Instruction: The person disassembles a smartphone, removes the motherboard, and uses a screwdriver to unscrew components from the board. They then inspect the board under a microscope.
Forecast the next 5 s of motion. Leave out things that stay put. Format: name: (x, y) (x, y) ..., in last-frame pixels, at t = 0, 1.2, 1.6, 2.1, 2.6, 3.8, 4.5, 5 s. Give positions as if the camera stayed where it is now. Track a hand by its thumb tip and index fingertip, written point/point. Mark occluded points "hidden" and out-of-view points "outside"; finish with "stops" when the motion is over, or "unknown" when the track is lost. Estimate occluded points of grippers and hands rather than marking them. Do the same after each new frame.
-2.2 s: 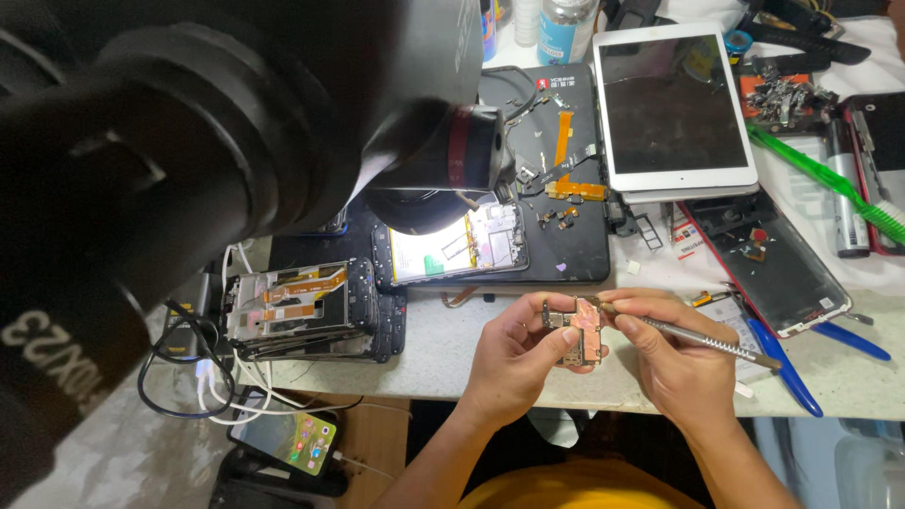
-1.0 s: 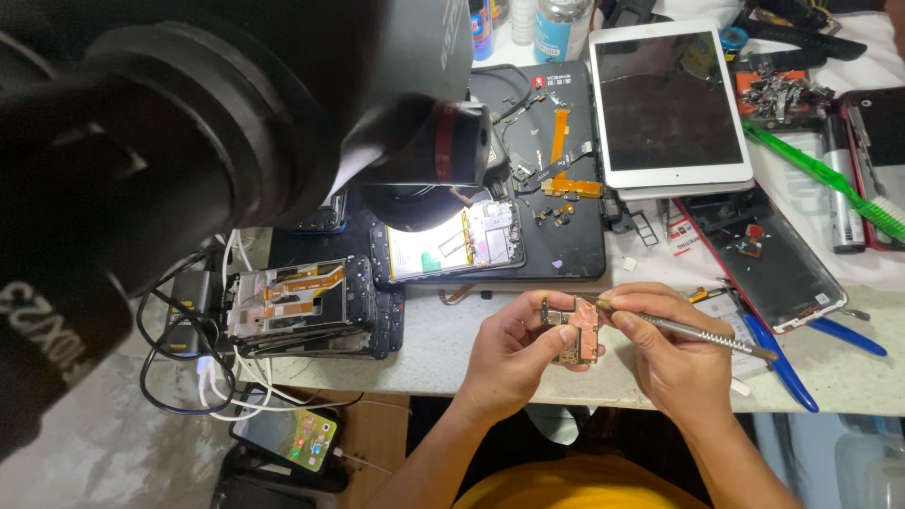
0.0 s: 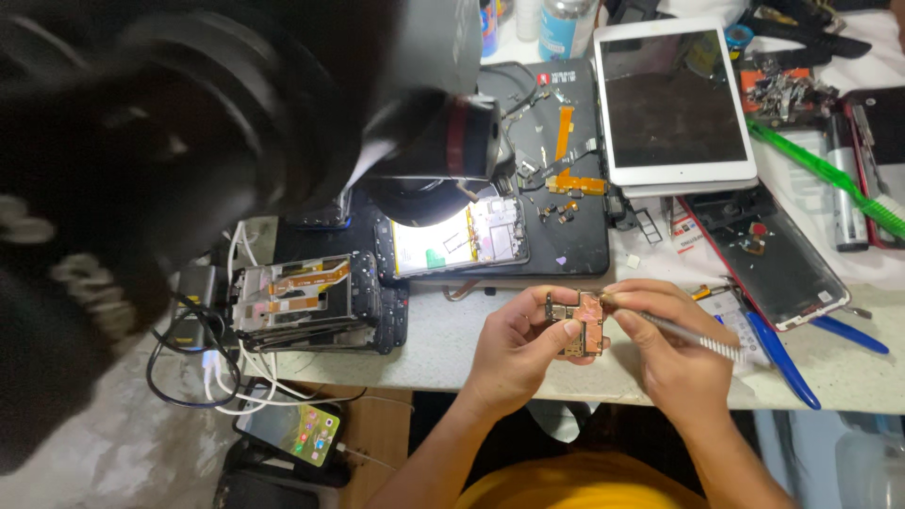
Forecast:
phone motherboard: (581, 324) (576, 317) (577, 321) (573, 318) (578, 317) stops
metal precision knife: (684, 332) (602, 367) (617, 377) (640, 368) (678, 359) (742, 376) (743, 312) (683, 315)
copper foil piece: (591, 320) hidden hidden hidden (591, 324) hidden (698, 306) (679, 297)
left hand: (577, 321)/(582, 297) (585, 325)/(585, 301) (584, 326)/(589, 302) (578, 320)/(583, 294) (571, 318)/(577, 292) (567, 309)/(570, 283) (565, 310)/(565, 284) (572, 313)/(573, 286)
right hand: (624, 313)/(623, 297) (595, 313)/(609, 298) (597, 316)/(610, 301) (597, 327)/(596, 297) (609, 319)/(610, 309) (657, 376)/(653, 378) (725, 294)/(724, 277) (701, 291)/(699, 269)

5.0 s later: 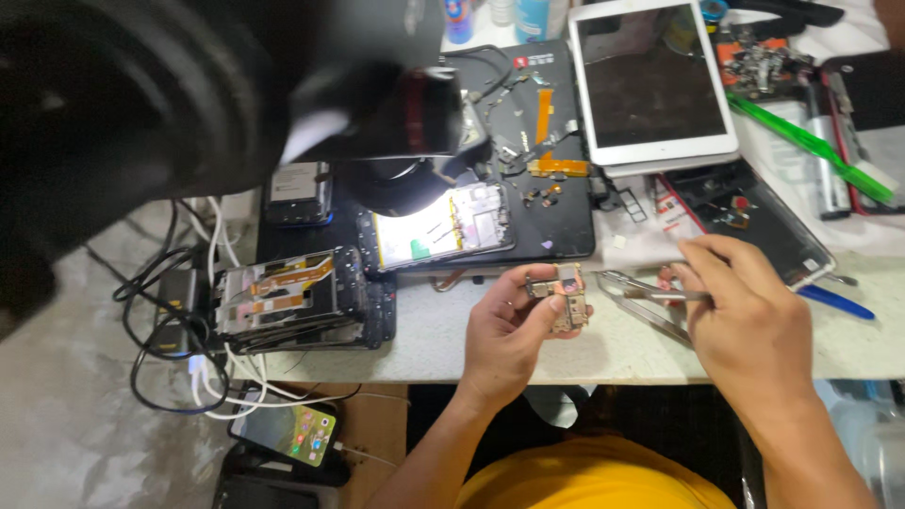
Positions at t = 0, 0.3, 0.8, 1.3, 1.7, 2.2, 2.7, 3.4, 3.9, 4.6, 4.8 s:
phone motherboard: (564, 297) (568, 301) (569, 302) (570, 302) (572, 302) (551, 300) (550, 311) (554, 301) stops
metal precision knife: (670, 294) (715, 309) (642, 267) (644, 272) (644, 275) (722, 236) (712, 312) (637, 365) (627, 364) stops
left hand: (559, 299)/(560, 272) (562, 303)/(564, 272) (566, 310)/(567, 281) (567, 309)/(567, 280) (568, 310)/(568, 281) (544, 305)/(542, 266) (544, 294)/(550, 281) (542, 289)/(549, 260) stops
right hand: (687, 269)/(684, 248) (651, 295)/(637, 290) (587, 294)/(583, 288) (585, 293)/(579, 288) (584, 291)/(579, 289) (707, 264)/(692, 259) (656, 308)/(663, 287) (595, 332)/(596, 312) (585, 329)/(591, 306) stops

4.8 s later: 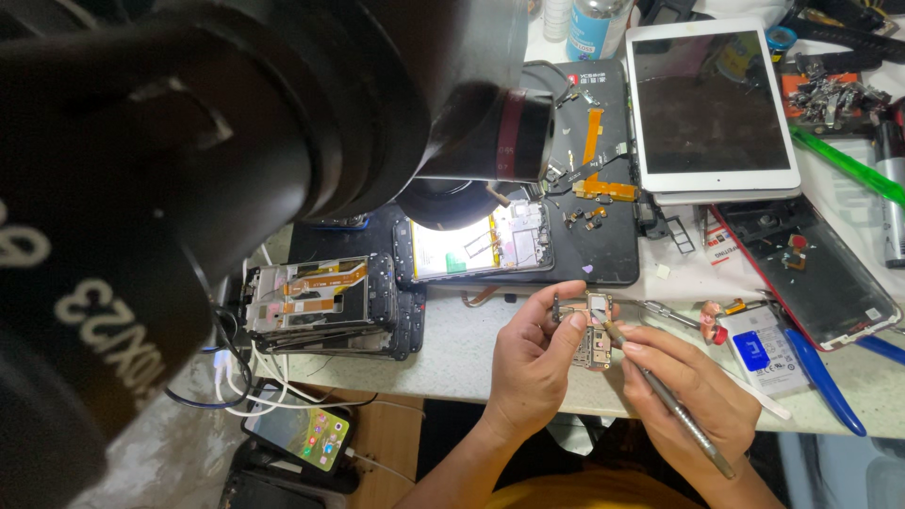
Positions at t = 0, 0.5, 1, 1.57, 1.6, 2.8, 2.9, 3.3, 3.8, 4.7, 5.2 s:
metal precision knife: (672, 404) (666, 407) (664, 410) (667, 410) (666, 410) (656, 411) (652, 409) (649, 411) (650, 407) (659, 416) (657, 413)

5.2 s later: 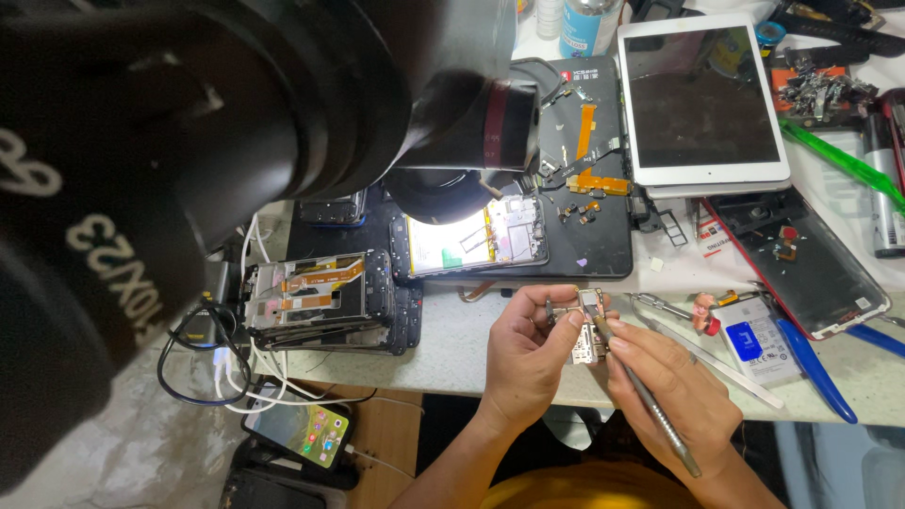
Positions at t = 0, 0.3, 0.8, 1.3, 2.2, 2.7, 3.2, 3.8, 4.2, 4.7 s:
phone motherboard: (585, 325) (585, 324) (585, 325) (586, 332) (584, 336) (588, 339) (590, 351) (590, 356) (588, 345) (591, 342)
metal precision knife: (648, 400) (642, 401) (640, 401) (652, 403) (676, 325) (663, 315) (697, 334) stops
left hand: (578, 314)/(575, 293) (579, 315)/(577, 292) (578, 317)/(576, 294) (576, 315)/(580, 293) (575, 310)/(577, 300) (586, 313)/(583, 305) (597, 319)/(590, 311) (586, 313)/(595, 317) (571, 304)/(593, 303) (577, 307)/(589, 308)
right hand: (611, 355)/(623, 334) (608, 353)/(620, 334) (609, 354)/(621, 335) (612, 360)/(626, 339) (710, 350)/(721, 332) (679, 338)/(686, 327) (603, 338)/(605, 299) (607, 319)/(604, 313) (708, 309)/(720, 296) (692, 331)/(696, 321)

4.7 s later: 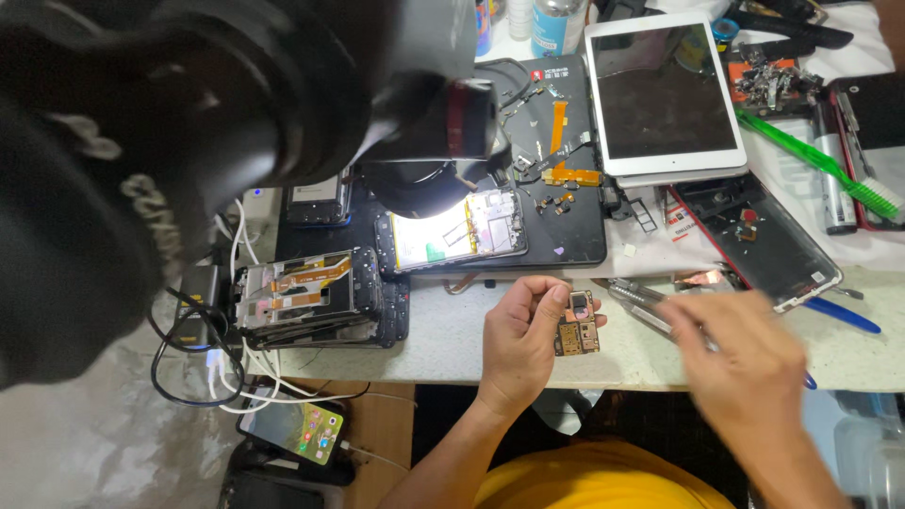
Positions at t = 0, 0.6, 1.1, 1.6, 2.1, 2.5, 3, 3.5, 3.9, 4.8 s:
phone motherboard: (575, 324) (581, 323) (539, 314) (522, 279) (576, 265) (567, 265) (575, 264) (575, 265) (573, 265) (570, 261)
black magnifying loupe: hidden hidden hidden hidden hidden hidden hidden (699, 188) (598, 253) (593, 253)
left hand: (561, 290)/(573, 292) (560, 291)/(570, 298) (521, 299)/(517, 279) (519, 312)/(506, 266) (573, 302)/(568, 258) (565, 302)/(558, 260) (573, 302)/(563, 258) stops
right hand: (670, 308)/(673, 298) (611, 335)/(611, 313) (553, 350)/(552, 322) (541, 320)/(537, 290) (661, 268)/(652, 225) (737, 45)/(723, 13) (781, 20)/outside (715, 221)/(738, 170) (597, 276)/(619, 216) (587, 275)/(616, 218)

